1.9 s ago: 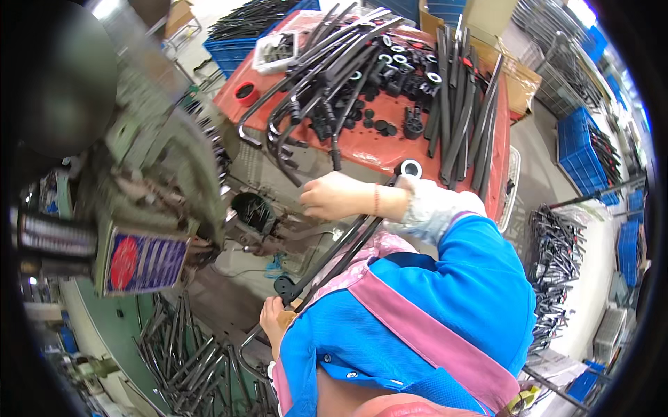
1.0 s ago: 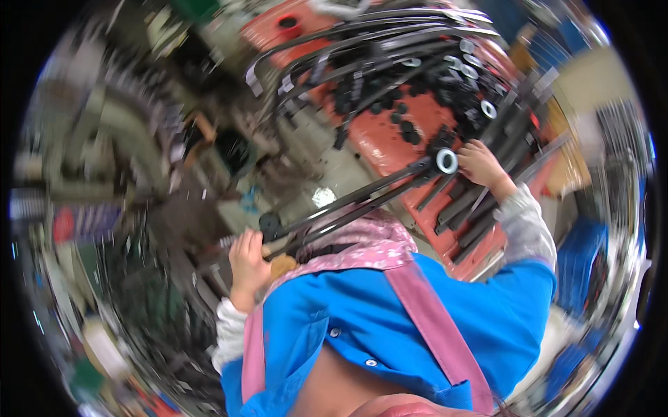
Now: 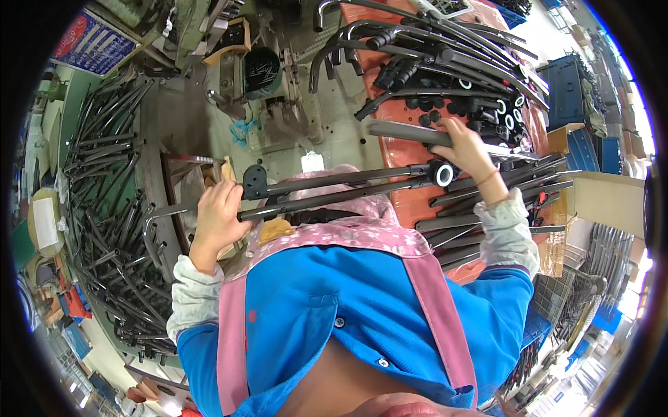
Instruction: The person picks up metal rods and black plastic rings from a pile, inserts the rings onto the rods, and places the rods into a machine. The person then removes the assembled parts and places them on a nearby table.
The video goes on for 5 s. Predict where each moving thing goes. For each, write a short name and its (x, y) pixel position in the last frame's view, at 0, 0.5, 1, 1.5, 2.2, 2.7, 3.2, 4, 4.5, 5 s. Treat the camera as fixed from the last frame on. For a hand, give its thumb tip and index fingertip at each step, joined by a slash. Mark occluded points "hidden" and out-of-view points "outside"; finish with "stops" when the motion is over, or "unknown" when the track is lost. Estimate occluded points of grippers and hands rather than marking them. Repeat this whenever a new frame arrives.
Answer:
black tube frame with white ring: (316, 191) (313, 193) (308, 189) (293, 189) (278, 182) (272, 177) (245, 144) (251, 110) stops
flat dark metal bar: (449, 139) (416, 126) (401, 127) (358, 138) (346, 144) (331, 140) (306, 115) (305, 85) (306, 89) (306, 90)
left hand: (244, 218)/(239, 190) (246, 221)/(240, 200) (231, 205)/(234, 189) (240, 206)/(236, 186) (239, 202)/(229, 153) (239, 192)/(229, 145) (211, 164)/(208, 111) (202, 130)/(213, 99) (199, 135)/(213, 104) (200, 128)/(215, 83)
right hand: (436, 145)/(442, 125) (389, 122)/(387, 120) (320, 141)/(316, 135) (318, 141)/(316, 137) (319, 146)/(317, 143) (313, 160)/(299, 135) (295, 139)/(278, 104) (303, 110)/(294, 81) stops

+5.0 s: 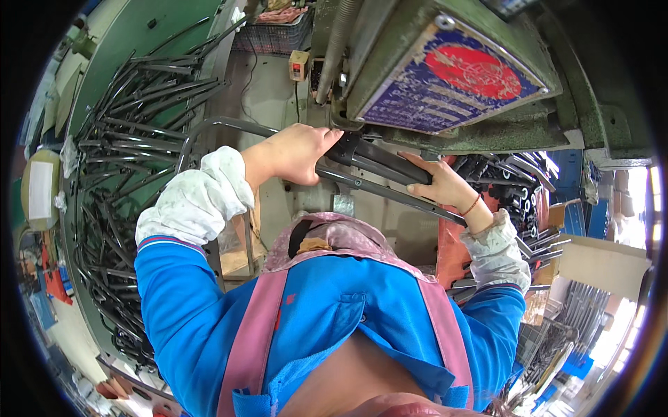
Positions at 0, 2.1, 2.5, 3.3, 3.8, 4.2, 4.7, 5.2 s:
black tube frame with white ring: (371, 175) (413, 251) (416, 251) (416, 253) (413, 252) (418, 250) (412, 245) (470, 211)
flat dark metal bar: (428, 177) (459, 243) (454, 241) (458, 238) (460, 241) (460, 241) (463, 237) (523, 199)
small round black plastic cap: hidden hidden hidden (393, 222) (391, 222) (389, 223) (382, 218) (445, 188)
left hand: (310, 172)/(337, 130) (349, 253)/(363, 217) (359, 257)/(369, 219) (379, 248)/(380, 218) (390, 229)/(376, 224) (394, 231)/(376, 230) (383, 220)/(368, 219) (389, 224)/(398, 181)
right hand: (412, 192)/(405, 158) (432, 242)/(430, 229) (463, 199)/(463, 198) (398, 226)/(399, 218) (400, 226)/(398, 218) (397, 221)/(390, 219) (423, 265)/(427, 218) (496, 220)/(499, 187)

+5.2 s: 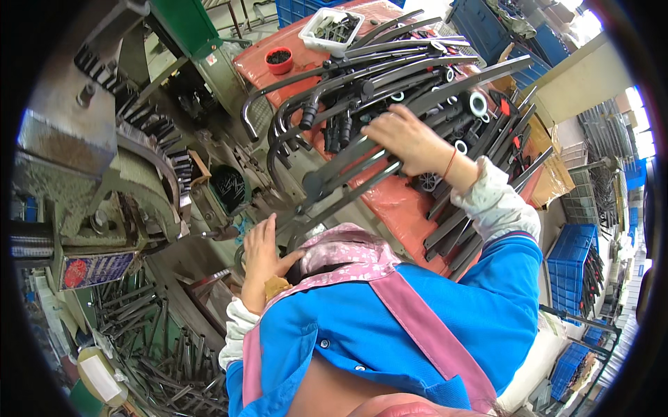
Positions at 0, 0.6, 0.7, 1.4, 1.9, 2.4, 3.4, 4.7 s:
black tube frame with white ring: (344, 186) (376, 105) (378, 111) (358, 98) hidden hidden hidden hidden
flat dark metal bar: (409, 111) (429, 59) (432, 63) hidden hidden hidden hidden hidden
small round black plastic cap: (313, 183) (379, 82) (383, 89) hidden hidden hidden hidden hidden
left hand: (299, 250)/(274, 213) (325, 162)/(318, 125) (324, 166)/(319, 133) (293, 254)/(287, 242) (211, 350)/(203, 346) (174, 376)/(170, 375) (124, 345)/(115, 346) (100, 351)/(90, 345)
right hand: (402, 157)/(366, 129) (428, 84)/(406, 59) (429, 90)/(407, 65) (267, 126)/(265, 121) (198, 153)/(199, 146) (194, 155)/(196, 149) (252, 133)/(254, 131) (192, 175)/(190, 172)

